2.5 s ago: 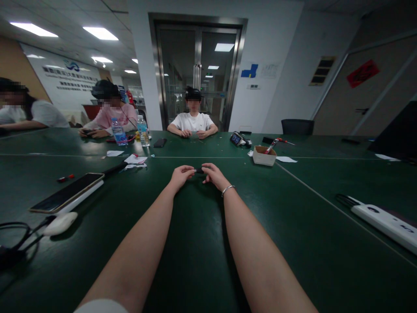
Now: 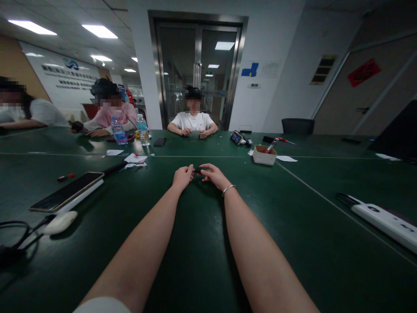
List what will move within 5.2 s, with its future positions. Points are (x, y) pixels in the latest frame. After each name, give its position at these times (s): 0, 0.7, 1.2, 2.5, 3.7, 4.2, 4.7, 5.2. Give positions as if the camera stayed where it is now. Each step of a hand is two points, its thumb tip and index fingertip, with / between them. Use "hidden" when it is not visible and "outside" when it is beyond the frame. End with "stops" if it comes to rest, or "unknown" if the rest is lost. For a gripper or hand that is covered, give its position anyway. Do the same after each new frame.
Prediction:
left hand: (193, 165)/(193, 174) (197, 170)/(196, 169) (194, 168)/(195, 168) (194, 168)/(196, 168) (196, 170)/(197, 168) (195, 169)/(197, 168) (198, 172)/(196, 169) (198, 172)/(197, 169)

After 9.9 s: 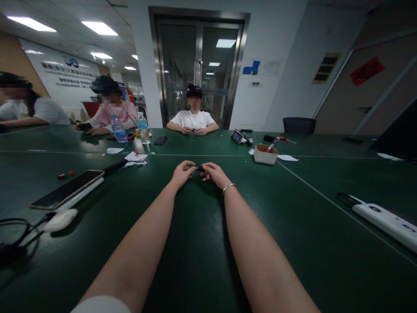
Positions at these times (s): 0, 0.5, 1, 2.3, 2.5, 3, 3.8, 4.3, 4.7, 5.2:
left hand: (196, 168)/(195, 166) (195, 167)/(194, 170) (196, 166)/(195, 171) (193, 164)/(193, 174) (192, 165)/(193, 174) (193, 165)/(193, 173) (196, 167)/(196, 168) stops

